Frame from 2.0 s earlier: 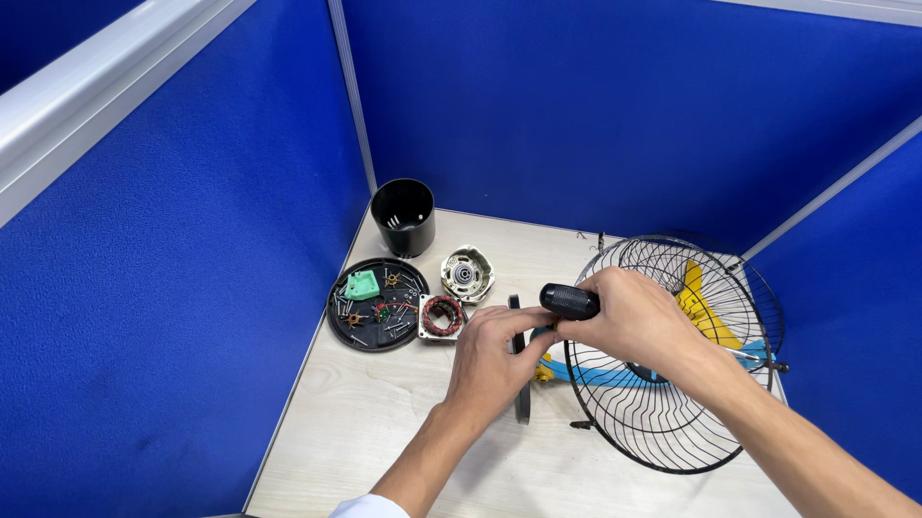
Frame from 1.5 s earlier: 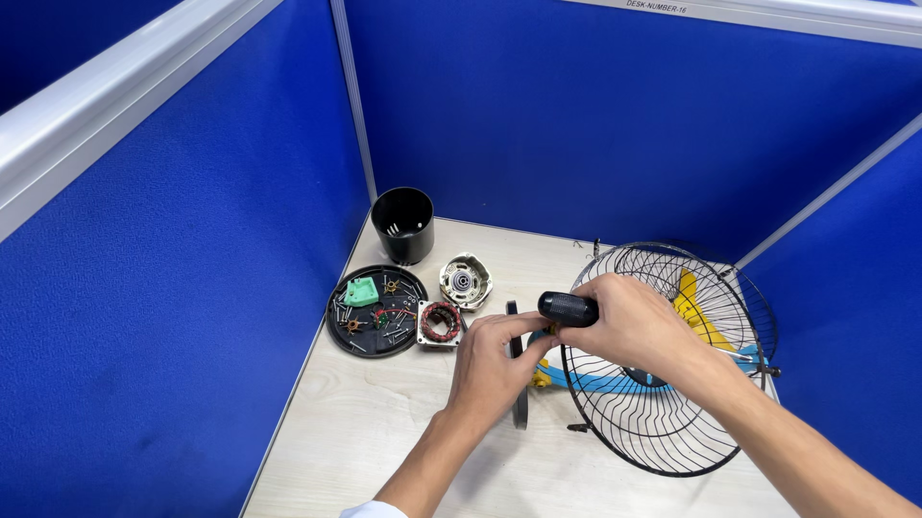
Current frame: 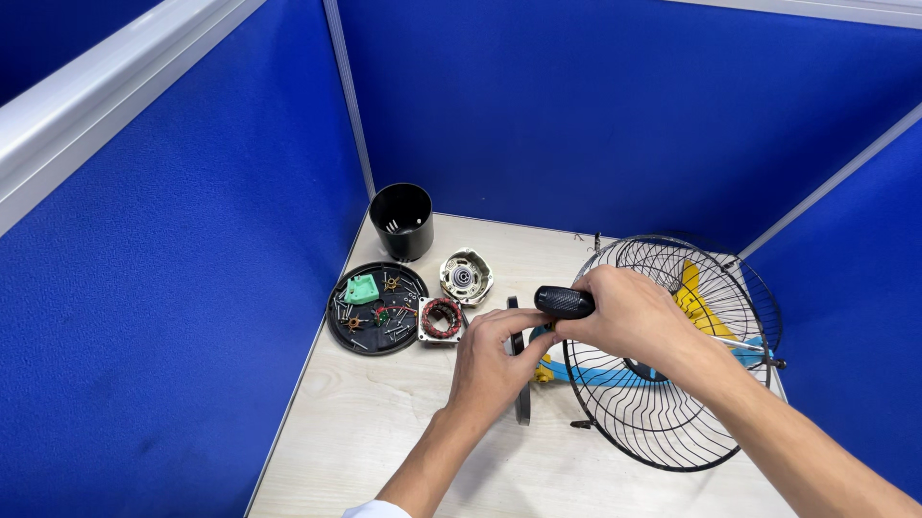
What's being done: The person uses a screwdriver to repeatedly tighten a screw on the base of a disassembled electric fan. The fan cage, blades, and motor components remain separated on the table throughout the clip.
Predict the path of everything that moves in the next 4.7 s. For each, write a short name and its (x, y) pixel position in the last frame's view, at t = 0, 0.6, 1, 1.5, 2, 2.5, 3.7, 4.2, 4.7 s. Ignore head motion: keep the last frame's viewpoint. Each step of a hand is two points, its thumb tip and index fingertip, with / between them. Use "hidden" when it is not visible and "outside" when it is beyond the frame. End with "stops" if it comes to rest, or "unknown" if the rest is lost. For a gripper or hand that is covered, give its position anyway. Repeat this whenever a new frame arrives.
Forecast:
black-handled screwdriver: (563, 302) (565, 311) (588, 268) (676, 241) (660, 246) (651, 252) (629, 250) (619, 242) (616, 243)
right hand: (566, 336)/(582, 317) (573, 338)/(584, 327) (549, 282)/(599, 304) (751, 179)/(681, 259) (724, 180)/(670, 268) (703, 191)/(653, 267) (714, 185)/(619, 240) (727, 183)/(596, 246) (703, 177)/(602, 253)

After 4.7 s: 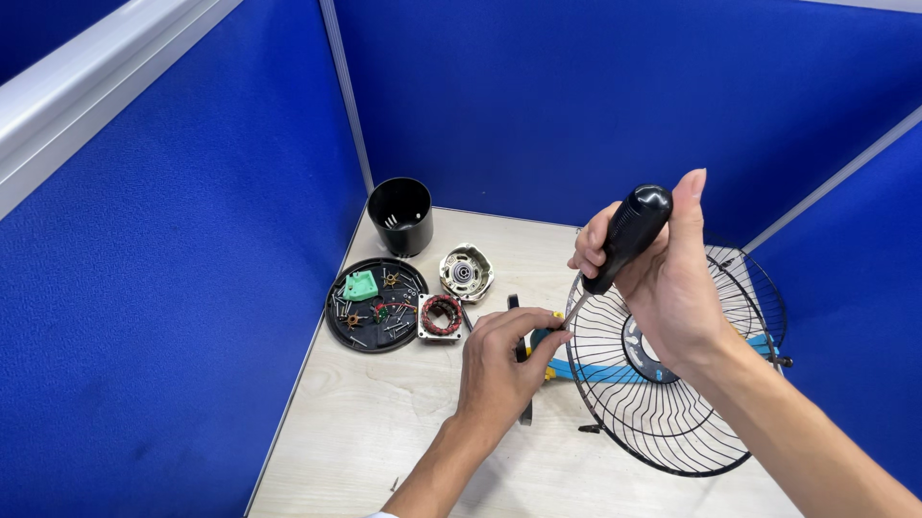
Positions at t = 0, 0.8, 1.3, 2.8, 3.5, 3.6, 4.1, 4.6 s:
right hand: (713, 175)/(607, 253) (724, 182)/(612, 265) (729, 185)/(615, 253) (718, 189)/(605, 236) (703, 194)/(603, 242) (692, 196)/(603, 251) (710, 198)/(603, 245) (696, 197)/(565, 234)

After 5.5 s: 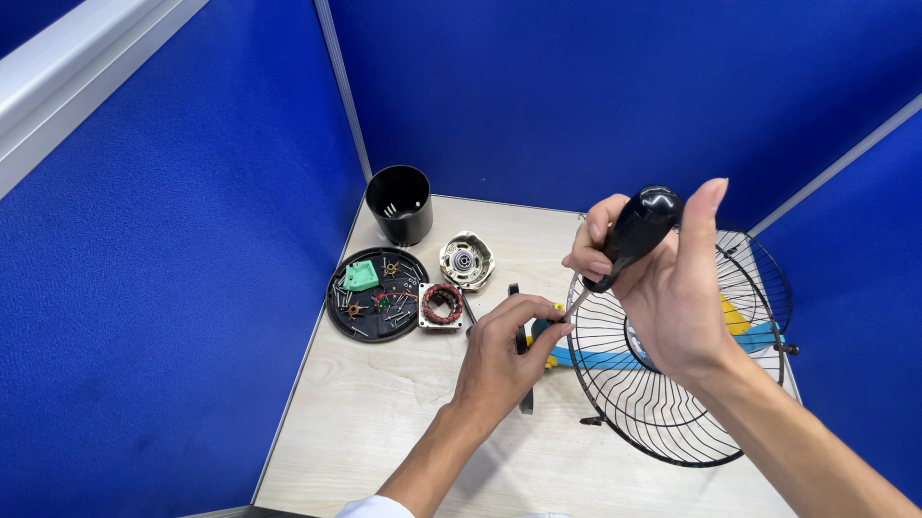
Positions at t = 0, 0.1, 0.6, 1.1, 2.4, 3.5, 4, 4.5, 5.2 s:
black-handled screwdriver: (628, 242) (624, 242) (613, 238) (638, 244) (646, 238) (635, 247) (645, 243) (634, 241) (646, 229)
right hand: (730, 188)/(604, 250) (704, 196)/(602, 237) (690, 192)/(581, 235) (748, 186)/(625, 243) (770, 183)/(612, 243) (731, 197)/(608, 253) (718, 188)/(625, 239) (724, 195)/(609, 238) (703, 188)/(624, 230)

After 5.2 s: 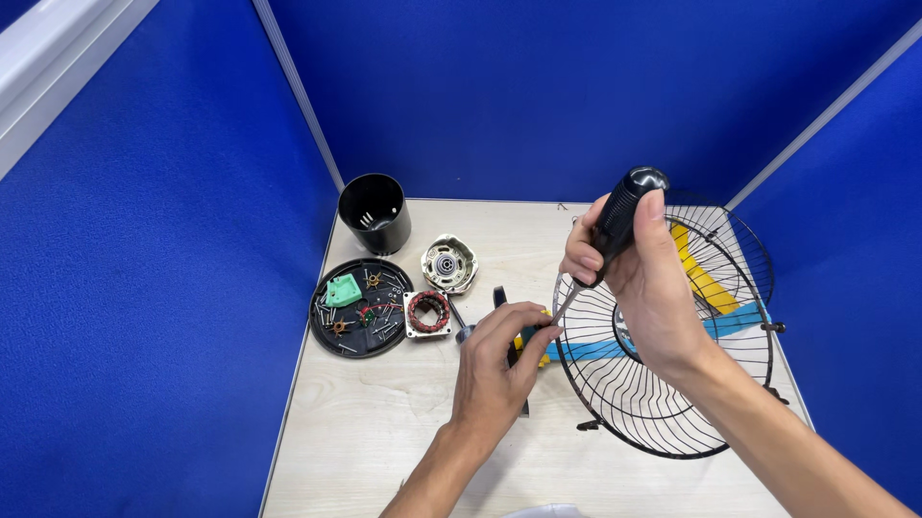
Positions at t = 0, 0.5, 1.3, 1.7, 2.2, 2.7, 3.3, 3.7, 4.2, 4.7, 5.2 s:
black-handled screwdriver: (611, 233) (601, 237) (596, 239) (591, 236) (587, 240) (592, 246) (627, 255) (635, 258) (632, 238) (616, 238) (609, 231)
left hand: (555, 334)/(546, 322) (553, 327)/(548, 315) (545, 333)/(545, 313) (551, 334)/(545, 326) (553, 337)/(548, 322) (547, 333)/(544, 312) (550, 331)/(545, 314) (553, 330)/(540, 304) stops
right hand: (664, 190)/(590, 234) (654, 211)/(595, 218) (616, 232)/(576, 214) (642, 216)/(581, 204) (631, 217)/(572, 196) (662, 217)/(562, 225) (612, 204)/(605, 241) (621, 194)/(613, 251) (664, 170)/(638, 190) (628, 197)/(644, 184) (637, 189)/(635, 166)

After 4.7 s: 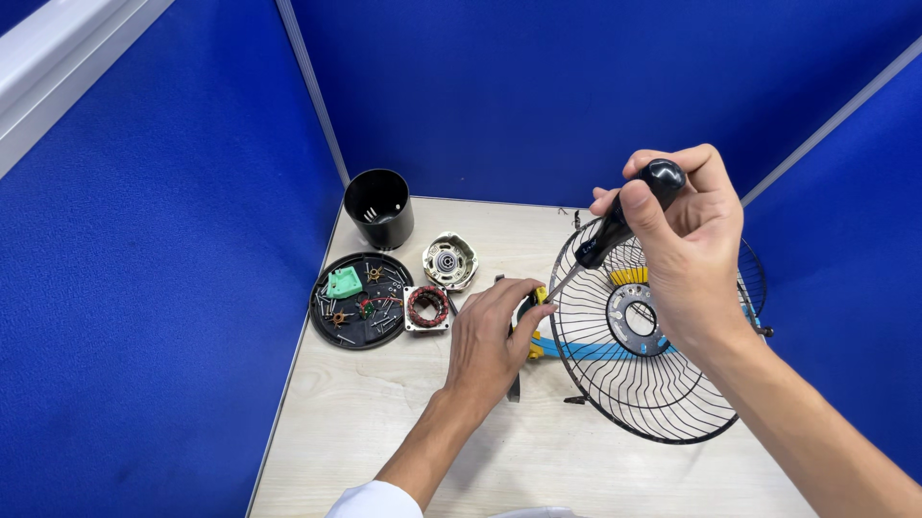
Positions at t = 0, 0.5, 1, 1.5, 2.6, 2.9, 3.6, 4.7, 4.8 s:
black-handled screwdriver: (618, 222) (611, 215) (626, 221) (598, 215) (636, 211) (634, 212) (618, 210) stops
right hand: (631, 180)/(646, 171) (639, 174)/(638, 154) (691, 169)/(652, 160) (617, 190)/(629, 140) (699, 161)/(641, 171) (696, 161)/(639, 173) (672, 163)/(622, 152) (661, 155)/(637, 158) (665, 160)/(626, 152)

